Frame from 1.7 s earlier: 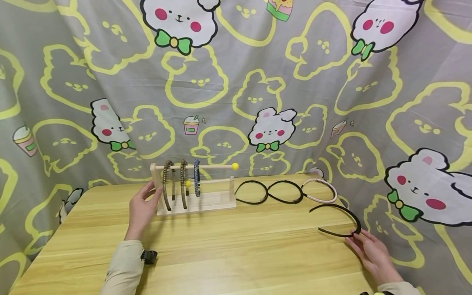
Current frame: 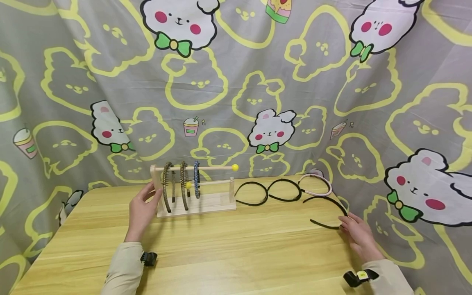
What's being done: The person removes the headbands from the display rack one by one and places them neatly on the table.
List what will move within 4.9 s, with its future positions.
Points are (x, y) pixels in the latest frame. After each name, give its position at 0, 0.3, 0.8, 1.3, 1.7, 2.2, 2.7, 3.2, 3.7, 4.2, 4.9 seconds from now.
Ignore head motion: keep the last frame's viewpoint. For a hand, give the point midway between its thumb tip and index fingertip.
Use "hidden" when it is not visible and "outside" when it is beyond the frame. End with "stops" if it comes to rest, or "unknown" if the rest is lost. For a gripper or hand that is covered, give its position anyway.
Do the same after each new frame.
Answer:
blue patterned headband: (197, 177) (197, 177) (197, 177) (197, 177) (197, 177) (197, 177) (197, 174) (201, 167) (222, 165) (252, 161) (284, 175)
right hand: (347, 215) (333, 201) (303, 185) (259, 177) (226, 180) (198, 179) (193, 182) (199, 174) (220, 171) (251, 171) (284, 188)

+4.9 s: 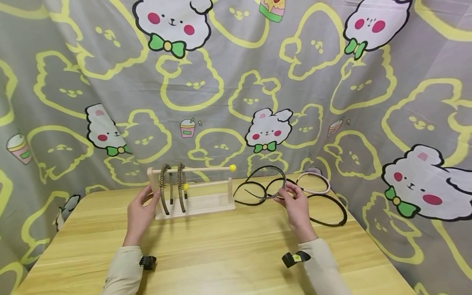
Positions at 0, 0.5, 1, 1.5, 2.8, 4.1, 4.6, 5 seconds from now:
blue patterned headband: (282, 175) (299, 193) (307, 209) (306, 211) (296, 203) stops
right hand: (282, 188) (305, 206) (311, 221) (312, 221) (296, 205) (183, 177) (173, 179) (175, 178)

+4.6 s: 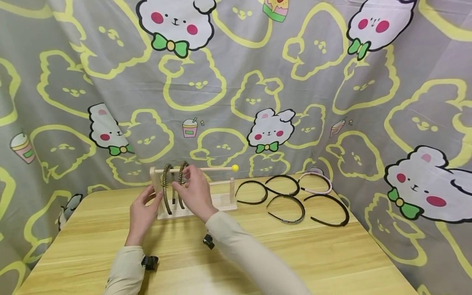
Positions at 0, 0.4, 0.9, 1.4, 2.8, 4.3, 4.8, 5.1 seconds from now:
brown toothed headband: (181, 177) (183, 175) (188, 173) (209, 166) (283, 175) (275, 215) stops
right hand: (175, 179) (177, 178) (184, 174) (207, 169) (286, 190) (278, 228) (278, 229) (275, 224)

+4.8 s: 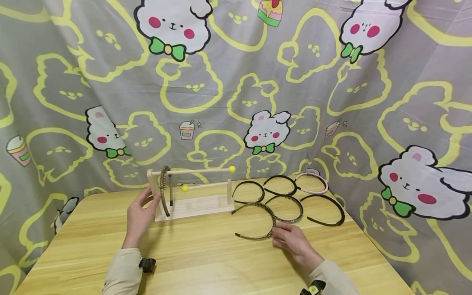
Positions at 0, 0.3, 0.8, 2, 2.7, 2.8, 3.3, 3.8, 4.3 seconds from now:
brown toothed headband: (162, 184) (162, 184) (162, 184) (163, 181) (167, 179) (169, 178) (188, 174) (205, 170) (223, 170)
right hand: (275, 229) (272, 224) (230, 198) (157, 183) (162, 182) (165, 181) (184, 178) (203, 178) (221, 179)

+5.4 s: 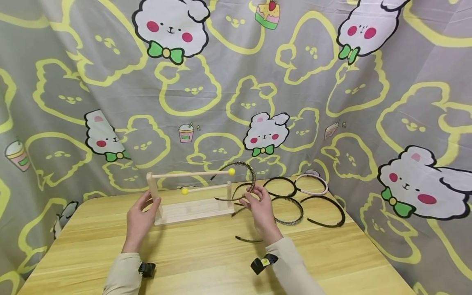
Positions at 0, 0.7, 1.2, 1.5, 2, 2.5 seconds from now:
brown toothed headband: (251, 175) (237, 198) (227, 211) (226, 216) (225, 223) (225, 227)
right hand: (248, 190) (235, 217) (223, 232) (221, 237) (220, 242) (223, 242)

